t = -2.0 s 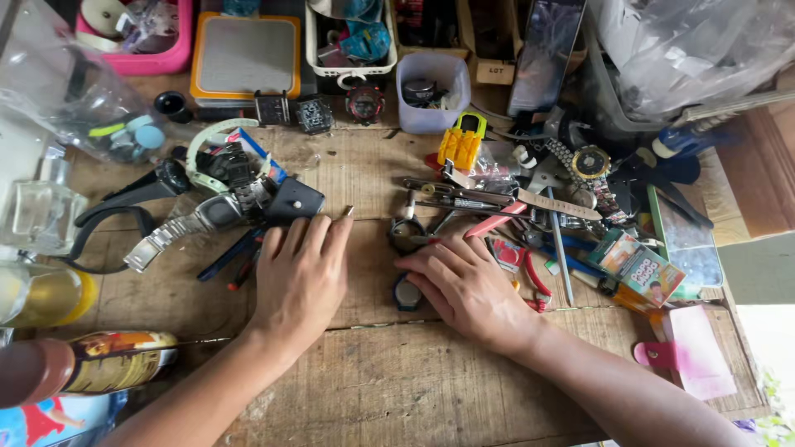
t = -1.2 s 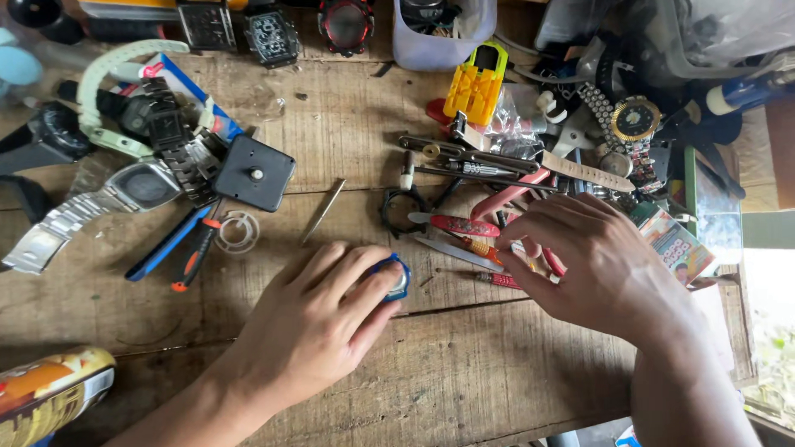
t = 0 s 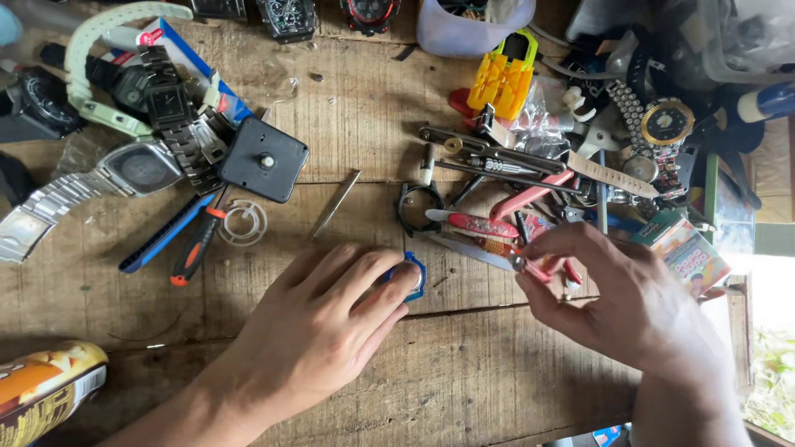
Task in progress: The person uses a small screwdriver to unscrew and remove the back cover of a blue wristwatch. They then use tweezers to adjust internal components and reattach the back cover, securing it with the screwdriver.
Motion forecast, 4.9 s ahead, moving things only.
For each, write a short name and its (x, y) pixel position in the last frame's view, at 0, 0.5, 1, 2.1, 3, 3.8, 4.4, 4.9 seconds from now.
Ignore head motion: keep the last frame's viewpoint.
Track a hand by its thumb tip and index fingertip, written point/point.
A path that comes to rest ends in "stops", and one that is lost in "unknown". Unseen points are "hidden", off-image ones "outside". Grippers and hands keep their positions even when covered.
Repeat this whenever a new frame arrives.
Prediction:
blue wristwatch case: (405, 277) (407, 277) (407, 278) (406, 285) (410, 281) (414, 286) (414, 289) (416, 295)
red precision screwdriver: (534, 269) (502, 253) (487, 267) (465, 271) (449, 261) hidden hidden hidden
left hand: (407, 304)/(412, 273) (389, 309)/(407, 280) (385, 319)/(402, 293) (389, 314)/(404, 283) (393, 314)/(410, 284) (393, 313)/(412, 284) (399, 309)/(414, 284) (401, 309)/(411, 290)
right hand: (525, 282)/(521, 262) (513, 259)/(496, 238) (497, 268)/(477, 253) (445, 273)/(453, 260) (424, 266)/(478, 269) (412, 265)/(464, 276) (462, 290)/(440, 288) (469, 294)/(442, 294)

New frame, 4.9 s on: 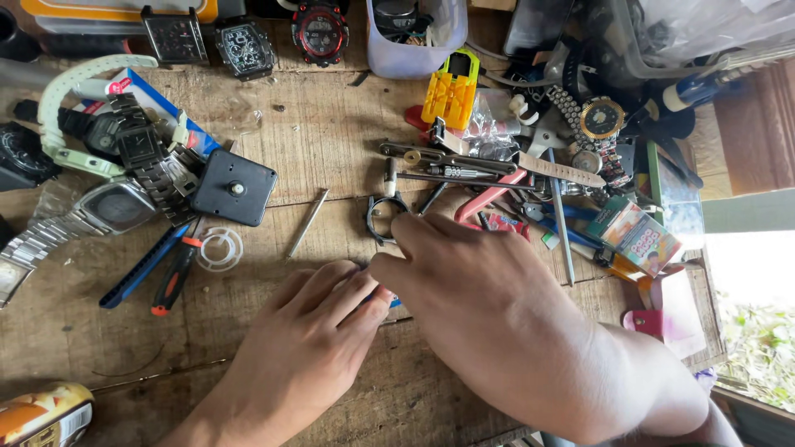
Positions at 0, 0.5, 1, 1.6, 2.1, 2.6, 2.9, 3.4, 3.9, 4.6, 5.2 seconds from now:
left hand: (379, 312)/(386, 293) (377, 312)/(389, 289) (368, 310)/(376, 307) (371, 316)/(386, 292) (372, 314)/(385, 281) (376, 310)/(383, 293) (376, 313)/(380, 303) (375, 315)/(387, 291) (375, 312)/(385, 293) (375, 311)/(385, 292) (376, 312)/(380, 302)
right hand: (440, 290)/(413, 292) (430, 291)/(407, 291) (412, 300)/(399, 300) (374, 303)/(425, 277) (379, 280)/(442, 269) (404, 281)/(431, 285) (385, 295)/(425, 278) (401, 277)/(434, 284) (417, 281)/(425, 287) (432, 292)/(419, 291) (377, 289)/(431, 261)

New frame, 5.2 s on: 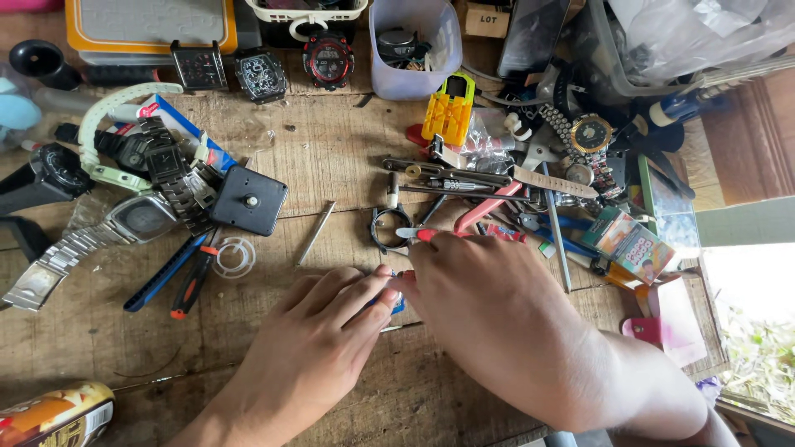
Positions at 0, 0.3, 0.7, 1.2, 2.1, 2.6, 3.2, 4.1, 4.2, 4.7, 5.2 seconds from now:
blue wristwatch case: (391, 297) (391, 296) (390, 302) (390, 295) (374, 290) (377, 289) (377, 293) stops
red precision screwdriver: hidden hidden hidden (414, 274) (473, 297) (455, 298) stops
small black screwdriver: (484, 236) (484, 236) (484, 236) (484, 236) (484, 236) (484, 236) (514, 238) (434, 274) (433, 274) (429, 278) (408, 286)
left hand: (381, 316)/(384, 307) (380, 317)/(389, 298) (379, 317)/(391, 299) (375, 318)/(386, 295) (385, 310)/(368, 291) (388, 313)/(377, 265) (382, 312)/(375, 264) (379, 312)/(372, 298) stops
right hand: (382, 294)/(432, 268) (417, 298)/(411, 289) (428, 296)/(409, 296) (404, 285)/(418, 272) (479, 304)/(482, 296) (511, 235)/(508, 225) (491, 240)/(496, 231) (430, 282)/(439, 267) (430, 283)/(440, 267) (426, 289)/(438, 273) (415, 291)/(412, 275)

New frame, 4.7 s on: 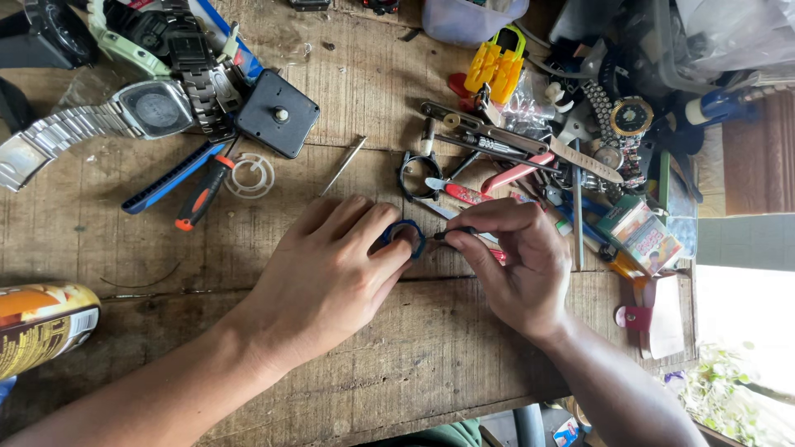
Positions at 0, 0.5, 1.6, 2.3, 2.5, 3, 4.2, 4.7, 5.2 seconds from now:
small black screwdriver: (456, 232) (438, 236) (440, 240) (440, 241) (444, 239) (449, 236) (440, 231) (440, 232) (431, 240)
right hand: (458, 240)/(475, 225) (451, 239)/(452, 221) (438, 253)/(443, 217) (439, 249)/(464, 241) (452, 241)/(443, 225) (446, 243)/(445, 218) (444, 239)/(450, 218) (439, 239)/(453, 221) (437, 242)/(438, 234)

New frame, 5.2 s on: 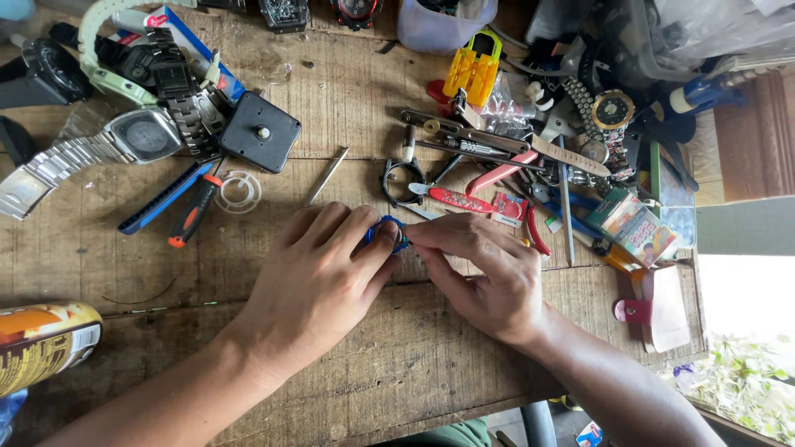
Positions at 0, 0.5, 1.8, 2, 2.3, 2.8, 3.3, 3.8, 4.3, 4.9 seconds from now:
small black screwdriver: (412, 243) hidden hidden hidden hidden (417, 245) (417, 246) hidden hidden (438, 234)
left hand: (394, 253)/(390, 232) (391, 256)/(388, 233) (396, 256)/(388, 236) (396, 259)/(388, 237) (387, 264)/(388, 240) (391, 261)/(383, 243) (393, 259)/(386, 245) (393, 263)/(387, 252) (402, 258)/(391, 252) (398, 276)/(389, 249)
right hand: (420, 244)/(418, 236) (421, 251)/(408, 228) (418, 255)/(414, 234) (420, 253)/(416, 235) (433, 247)/(418, 232) (424, 247)/(419, 234) (418, 256)/(421, 232) (420, 247)/(422, 233) (426, 244)/(426, 227) (446, 237)/(449, 220)

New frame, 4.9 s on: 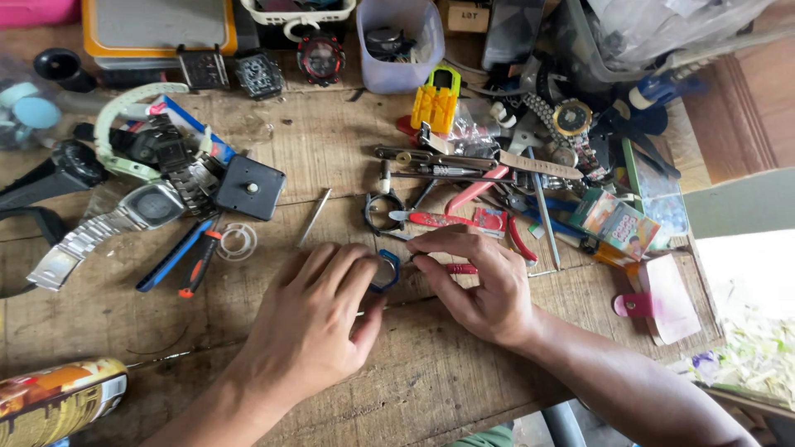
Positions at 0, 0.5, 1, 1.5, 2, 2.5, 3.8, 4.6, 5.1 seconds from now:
small black screwdriver: (414, 257) (411, 264) (403, 272) hidden hidden hidden hidden hidden hidden
left hand: (385, 300)/(373, 276) (396, 294)/(382, 246) (384, 297)/(380, 248) (383, 299)/(379, 251) (387, 293)/(377, 254) (387, 290)/(378, 249) (386, 294)/(382, 246) (382, 294)/(381, 251) (385, 301)/(379, 253)
right hand: (422, 258)/(420, 243) (415, 271)/(416, 253) (409, 277)/(413, 259) (406, 280)/(408, 262) (406, 288)/(393, 276) (398, 293)/(390, 264) (409, 285)/(392, 268) (407, 283)/(397, 267) (407, 266)/(403, 250)

